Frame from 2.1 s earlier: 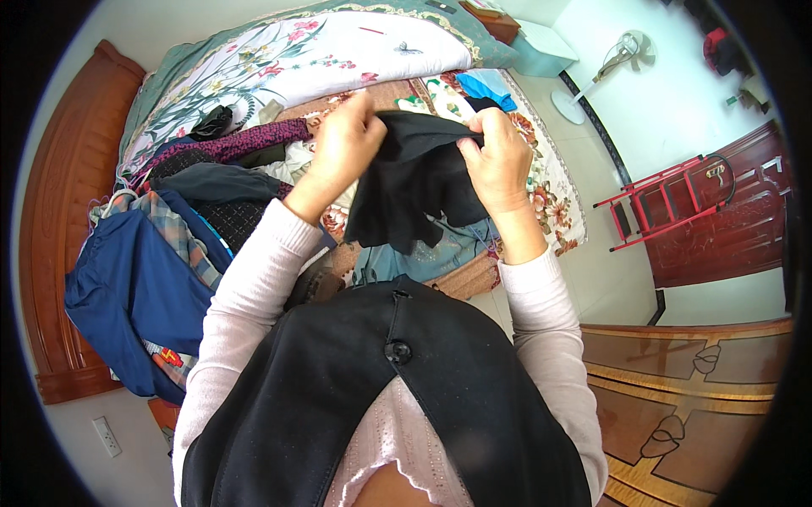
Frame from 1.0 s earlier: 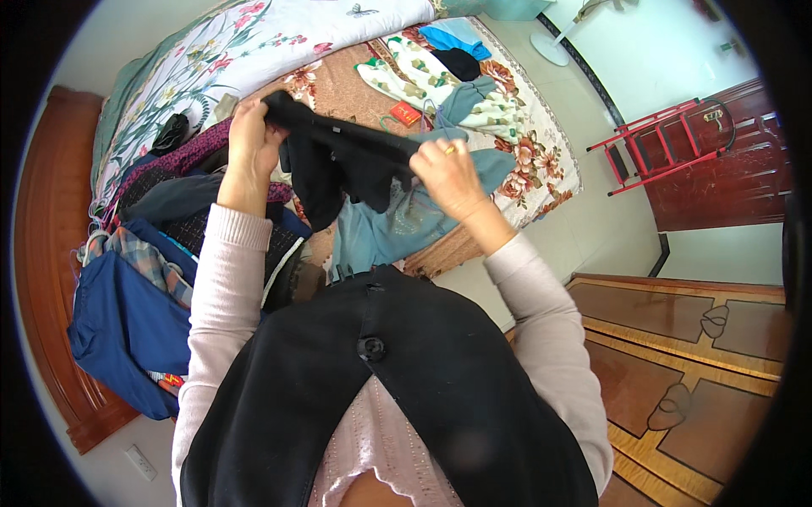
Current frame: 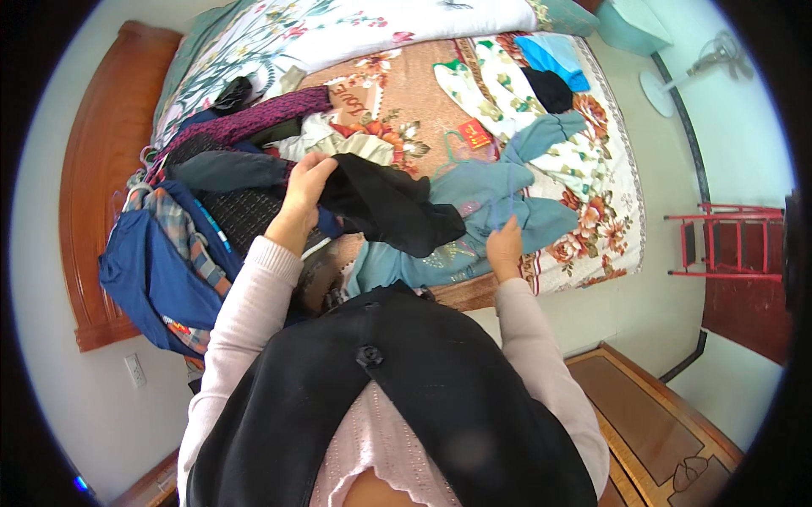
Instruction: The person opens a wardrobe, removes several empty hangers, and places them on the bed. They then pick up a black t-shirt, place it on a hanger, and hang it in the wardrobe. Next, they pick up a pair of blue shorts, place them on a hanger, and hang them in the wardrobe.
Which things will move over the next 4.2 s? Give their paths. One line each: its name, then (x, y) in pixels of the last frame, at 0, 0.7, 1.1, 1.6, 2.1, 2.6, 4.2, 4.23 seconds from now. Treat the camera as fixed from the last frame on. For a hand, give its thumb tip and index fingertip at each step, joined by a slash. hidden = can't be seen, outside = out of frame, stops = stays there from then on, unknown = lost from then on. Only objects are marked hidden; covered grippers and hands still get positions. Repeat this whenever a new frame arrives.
black t-shirt: (391, 205) (363, 208) (348, 219) (293, 241) (322, 219) (348, 209) (334, 247) (338, 241)
purple hanger: (497, 184) (400, 230) (370, 204) (360, 199) (336, 189) (310, 185) (260, 156) (266, 148)
left hand: (333, 161)/(336, 161) (313, 139)/(315, 134) (336, 156)/(342, 144) (324, 176)/(322, 140) (316, 155)/(311, 147) (286, 157)/(281, 157) (250, 139)/(253, 134) (255, 137)/(255, 125)
right hand: (496, 231)/(516, 213) (442, 315)/(431, 297) (402, 279)/(398, 262) (430, 258)/(403, 245) (359, 192)/(381, 174) (473, 181)/(476, 165) (345, 160)/(358, 144) (354, 152)/(371, 139)

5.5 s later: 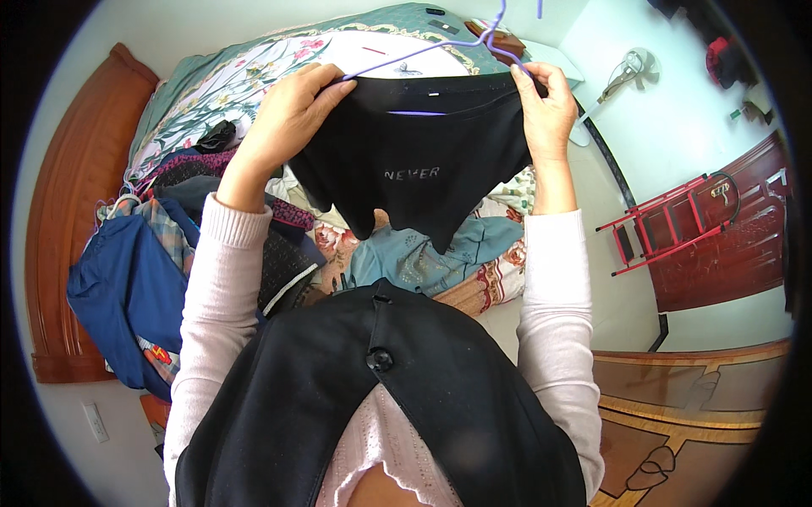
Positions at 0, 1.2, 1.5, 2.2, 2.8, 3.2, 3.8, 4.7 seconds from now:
black t-shirt: (412, 158) (356, 177) (335, 209) (280, 449) (351, 359) (324, 391) outside outside
purple hanger: (463, 66) (338, 84) (278, 129) (195, 463) (275, 303) (252, 339) outside outside
left hand: (352, 88)/(343, 79) (268, 121)/(261, 116) (225, 226)/(217, 220) outside (236, 378)/(226, 372) (220, 420)/(209, 422) outside outside
right hand: (512, 70)/(524, 69) (460, 65)/(460, 74) (393, 38)/(394, 52) (269, 291)/(261, 276) (409, 208)/(407, 196) (382, 226)/(382, 210) (206, 450)/(196, 455) outside

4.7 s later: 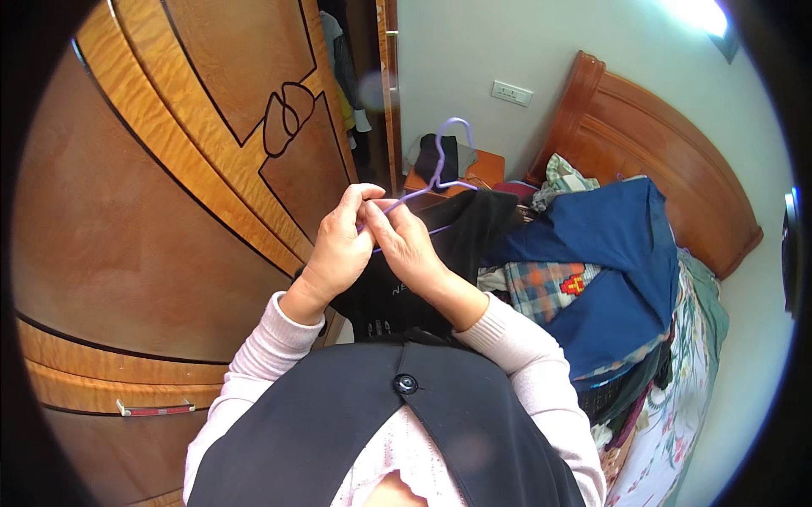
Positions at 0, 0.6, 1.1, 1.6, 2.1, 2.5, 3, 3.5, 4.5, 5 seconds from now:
black t-shirt: (438, 260) (460, 206) (418, 182) (436, 162) (472, 163) (442, 161) (429, 179) (420, 189) (414, 190) (412, 187)
purple hanger: (434, 196) (456, 107) (392, 120) (413, 107) (428, 124) (374, 124) (364, 149) (357, 160) (350, 159) (350, 155)
wooden wardrobe door: (260, 114) (260, 114) (253, 99) (259, 94) (328, 54) (321, 80) (297, 123) (262, 186) (221, 244) (213, 237)
left hand: (379, 219)/(380, 195) (345, 142)/(345, 131) (336, 78)/(337, 66) (342, 68)/(334, 69) (421, 103)/(420, 101) (443, 141)/(442, 144) (435, 167)/(435, 167) (411, 200)/(415, 201) (370, 209)/(373, 213) (367, 193)/(368, 194)
right hand: (368, 212)/(365, 207) (467, 126)/(458, 143) (413, 132)/(408, 151) (432, 122)/(429, 136) (451, 136)/(450, 150) (393, 137)/(390, 155) (381, 160)/(380, 179) (375, 170)/(375, 188) (368, 169)/(369, 186) (367, 164)/(369, 182)

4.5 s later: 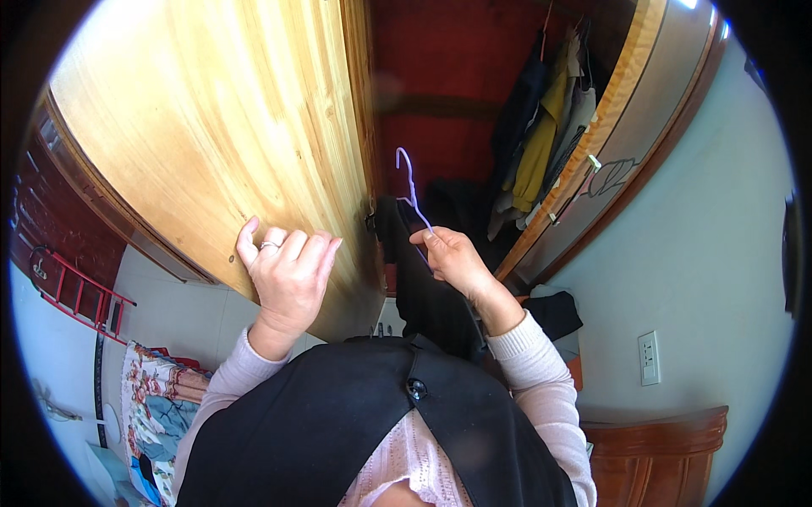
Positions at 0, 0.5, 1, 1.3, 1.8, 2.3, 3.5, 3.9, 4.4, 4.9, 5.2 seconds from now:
black t-shirt: (429, 292) (433, 288) (447, 289) (457, 280) (468, 229) (446, 196) (411, 86) (404, 87) (399, 114) stops
purple hanger: (415, 208) (421, 206) (439, 198) (448, 184) (450, 116) (432, 100) outside outside (394, 10) stops
wooden wardrobe door: (228, 146) (228, 139) (227, 118) stops
left hand: (332, 242)/(321, 243) (355, 234)/(349, 234) (414, 236)/(406, 235) (449, 190)/(439, 175) (452, 112)/(449, 127) (429, 88)/(426, 104) (407, 74)/(398, 59) (391, 82)/(383, 68) (338, 123)/(335, 104) (267, 332)/(255, 326) (277, 485)/(266, 486)
right hand: (425, 233)/(411, 244) (430, 231)/(417, 242) (446, 224)/(433, 237) (454, 212)/(442, 226) (472, 149)/(453, 160) (483, 191)/(488, 189) (408, 23)/(409, 32) (392, 21)/(392, 30) (381, 36)/(389, 31) (313, 237)/(301, 232) (321, 415)/(317, 431)

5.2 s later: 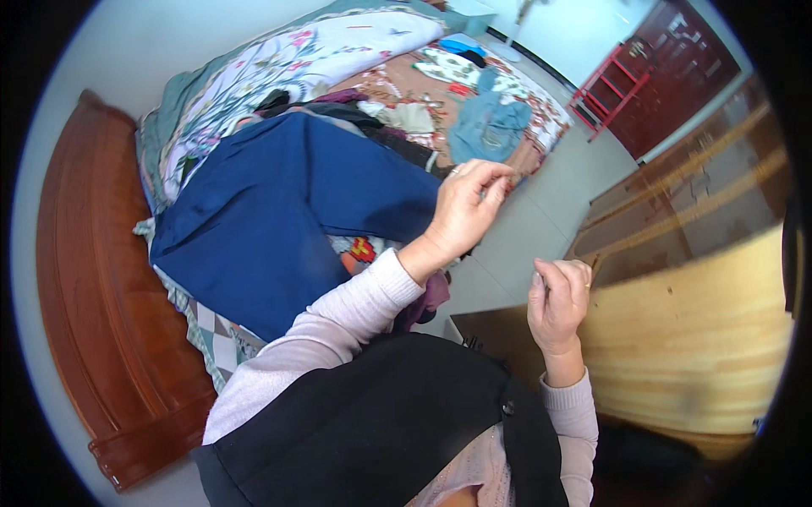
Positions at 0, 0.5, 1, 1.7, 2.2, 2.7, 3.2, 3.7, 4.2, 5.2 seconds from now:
blue pants: (279, 203) (279, 203) (277, 223) (483, 220) (550, 255) (547, 267) (535, 265) (537, 266) (540, 252) (532, 216)
purple hanger: hidden (198, 148) (192, 161) (605, 164) (631, 217) (625, 240) (622, 250) (622, 257) (628, 225) (640, 168)
left hand: (499, 182)/(505, 172) (226, 163)/(212, 157) (180, 222)/(161, 217) (519, 282)/(539, 254) (566, 242)/(574, 221) (560, 204)/(564, 183) (544, 198)/(540, 164) (543, 189)/(544, 174) (541, 161)/(527, 158) (526, 182)/(529, 166)
right hand: (535, 273)/(538, 263) (428, 245)/(424, 236) (397, 248)/(393, 242) (539, 193)/(535, 174) (589, 272)/(593, 233) (586, 313)/(586, 270) (582, 325)/(581, 289) (583, 331)/(583, 303) (597, 297)/(595, 248) (621, 159)/(606, 147)

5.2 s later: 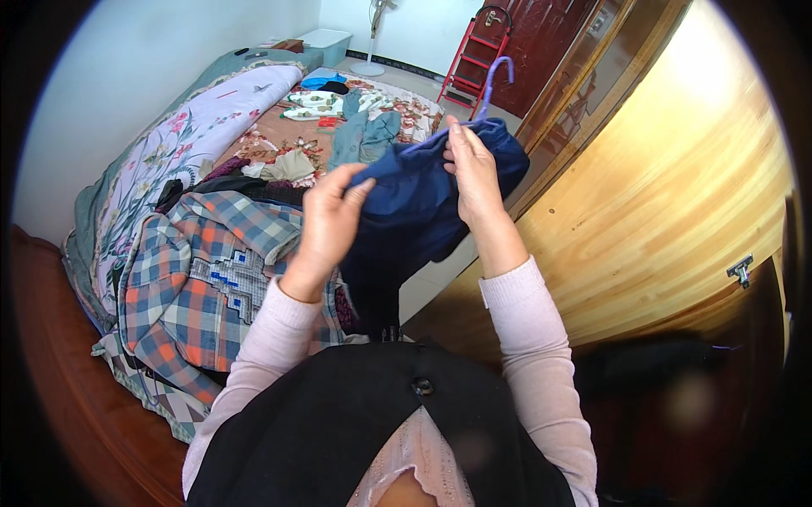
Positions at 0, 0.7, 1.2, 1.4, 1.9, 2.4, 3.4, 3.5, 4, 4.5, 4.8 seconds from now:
blue pants: (406, 209) (345, 210) (357, 217) (357, 225) (357, 243) (346, 256) (359, 274) (350, 275) (266, 260) (276, 273) (301, 250)
purple hanger: (472, 123) (383, 122) (378, 130) (373, 147) (380, 195) (368, 221) (407, 185) (419, 176) (406, 120) (279, 190) (346, 202)
left hand: (371, 183)/(369, 169) (247, 171)/(246, 162) (276, 156)/(249, 149) (286, 167)/(266, 160) (285, 192)/(283, 185) (272, 205)/(279, 182) (319, 218)/(328, 208) (305, 203)/(311, 193) (137, 221)/(128, 214) (191, 195)/(177, 188) (230, 178)/(214, 162)
right hand: (454, 124)/(444, 120) (432, 160)/(443, 155) (436, 168)/(449, 167) (434, 183)/(447, 180) (399, 222)/(409, 187) (387, 221)/(391, 229) (459, 161)/(440, 187) (488, 152)/(459, 173) (513, 115)/(466, 135) (275, 265)/(305, 236) (351, 245)/(360, 225)

